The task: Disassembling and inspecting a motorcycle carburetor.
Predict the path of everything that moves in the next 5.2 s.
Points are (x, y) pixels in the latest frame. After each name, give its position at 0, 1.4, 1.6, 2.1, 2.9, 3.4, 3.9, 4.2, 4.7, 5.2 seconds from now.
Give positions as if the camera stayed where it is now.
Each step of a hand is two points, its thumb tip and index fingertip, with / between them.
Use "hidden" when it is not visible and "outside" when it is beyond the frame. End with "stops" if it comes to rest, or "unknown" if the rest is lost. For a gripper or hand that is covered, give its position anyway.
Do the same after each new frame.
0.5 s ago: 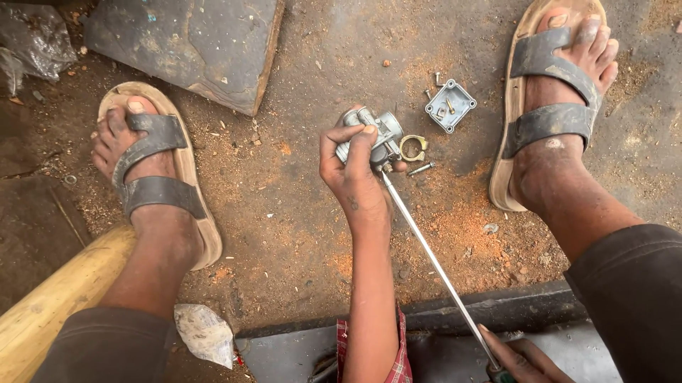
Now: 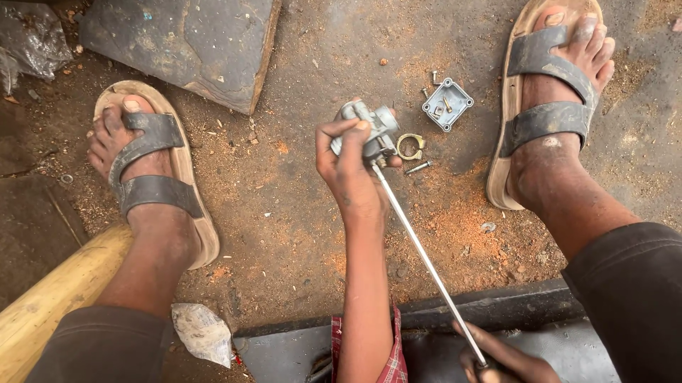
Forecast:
long steel screwdriver: (433, 270) (419, 269) (417, 267) (421, 277) (423, 273) (425, 278) (429, 272) (422, 273) stops
left hand: (367, 128)/(360, 126) (359, 117)/(356, 119) (359, 116)/(355, 119) (361, 130)/(355, 129) (366, 123)/(362, 124) (366, 127)/(361, 128) (378, 124)/(374, 121) (370, 126)/(363, 127) (356, 126)/(355, 129) (358, 128)/(355, 126)
right hand: (479, 372)/(462, 327) (455, 360)/(436, 312) (454, 353)/(430, 315) (459, 343)/(424, 324) (439, 357)/(447, 305) (446, 353)/(438, 305) (461, 327)/(431, 294) (446, 351)/(438, 296) stops

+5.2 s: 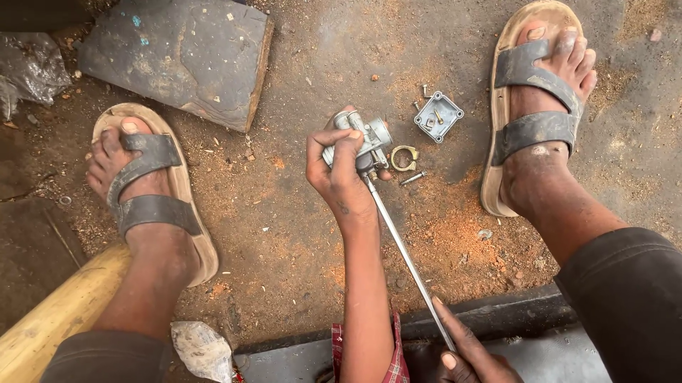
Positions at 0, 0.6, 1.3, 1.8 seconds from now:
left hand: (352, 137)/(349, 135) (370, 134)/(363, 131) (367, 137)/(360, 134) (365, 138)/(359, 138)
right hand: (442, 351)/(441, 300) (447, 368)/(451, 310) (458, 349)/(432, 314) (451, 350)/(441, 303)

